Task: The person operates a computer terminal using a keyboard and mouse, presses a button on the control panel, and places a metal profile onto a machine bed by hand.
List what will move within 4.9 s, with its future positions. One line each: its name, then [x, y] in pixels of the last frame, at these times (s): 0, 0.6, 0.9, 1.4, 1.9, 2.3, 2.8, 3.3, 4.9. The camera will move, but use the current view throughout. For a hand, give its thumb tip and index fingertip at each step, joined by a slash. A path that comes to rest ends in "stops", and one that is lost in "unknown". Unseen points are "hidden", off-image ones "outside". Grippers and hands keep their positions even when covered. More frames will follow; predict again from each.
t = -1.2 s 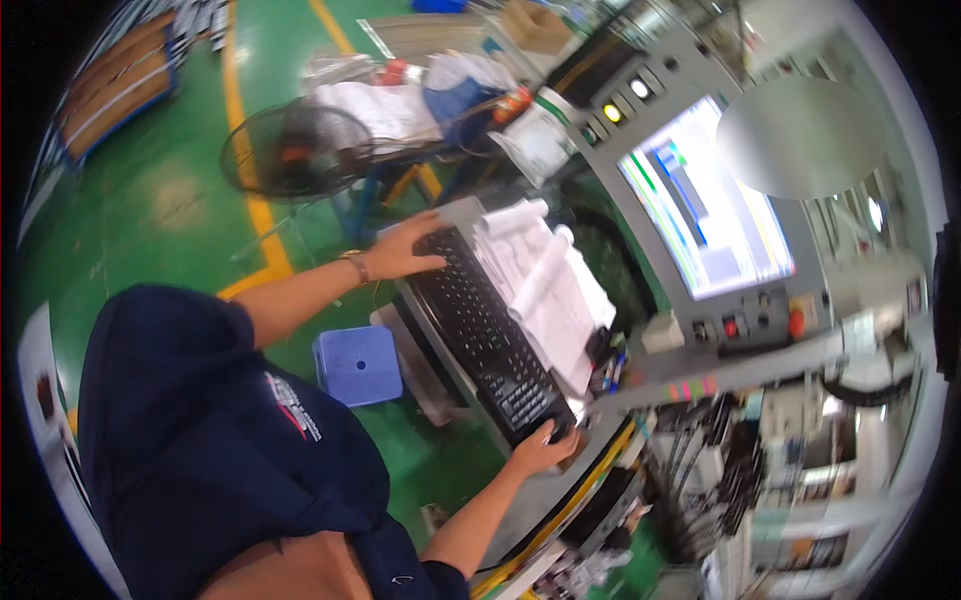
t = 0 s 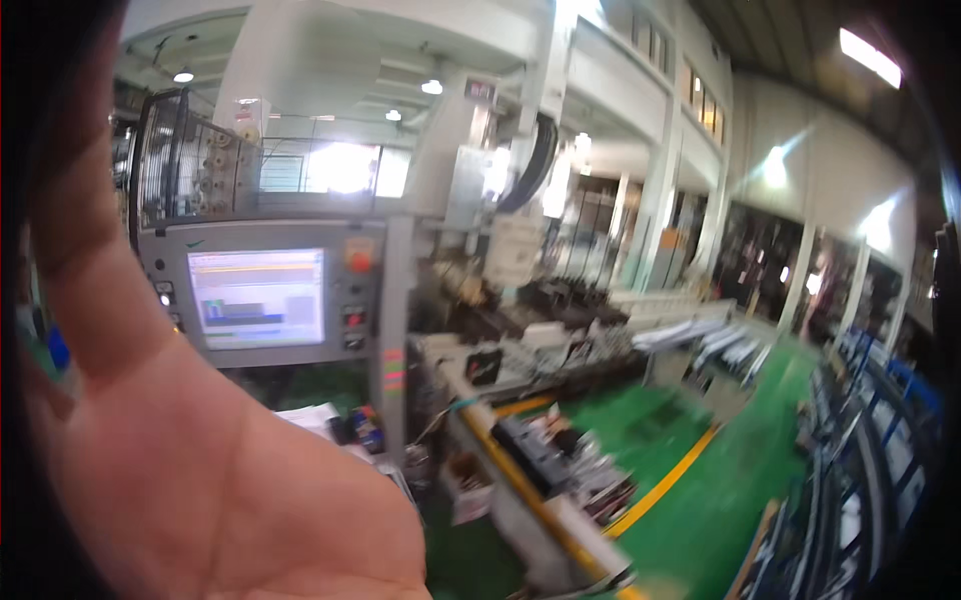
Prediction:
long metal profile with white printed film: hidden hidden hidden [659, 334] [659, 334] [659, 334] [659, 334] [659, 334] [629, 356]
left hand: [452, 142]/outside [840, 321]/[842, 238] [801, 355]/[791, 304] [773, 387]/[768, 365] [721, 451]/[714, 445] [706, 417]/[699, 415] [688, 375]/[684, 372] [660, 353]/[653, 353] [642, 335]/[636, 334]
right hand: outside outside outside [727, 583]/[729, 588] [742, 514]/[742, 519] [724, 465]/[721, 469] [701, 412]/[700, 416] [669, 372]/[668, 375] [624, 325]/[621, 329]

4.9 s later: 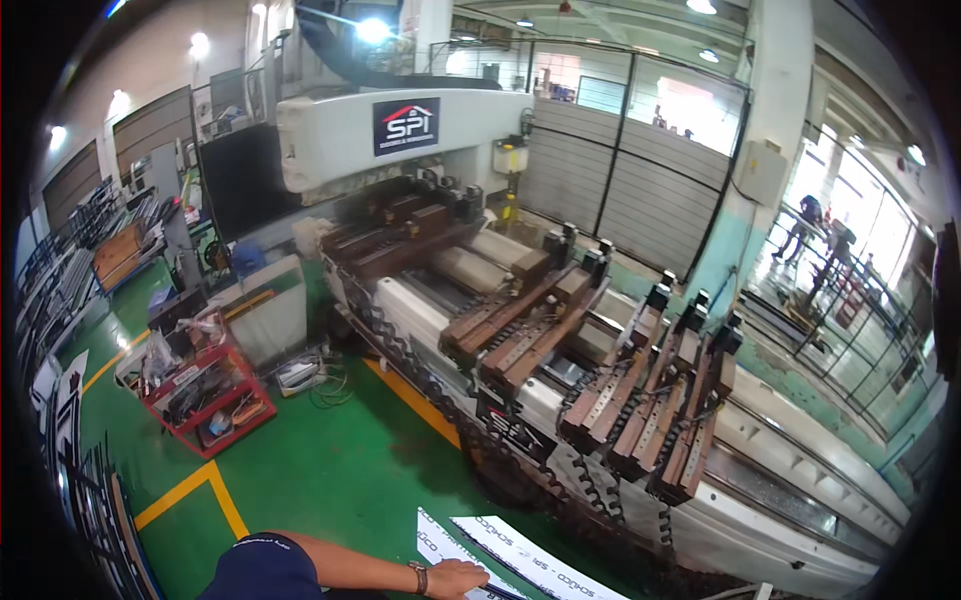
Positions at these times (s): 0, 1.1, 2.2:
long metal profile with white printed film: [488, 588] [740, 367] [494, 290]
left hand: outside/[478, 588] [416, 358]/[440, 355] [466, 222]/[475, 227]
right hand: [652, 554]/[645, 551] [525, 469]/[518, 468] [479, 274]/[492, 284]

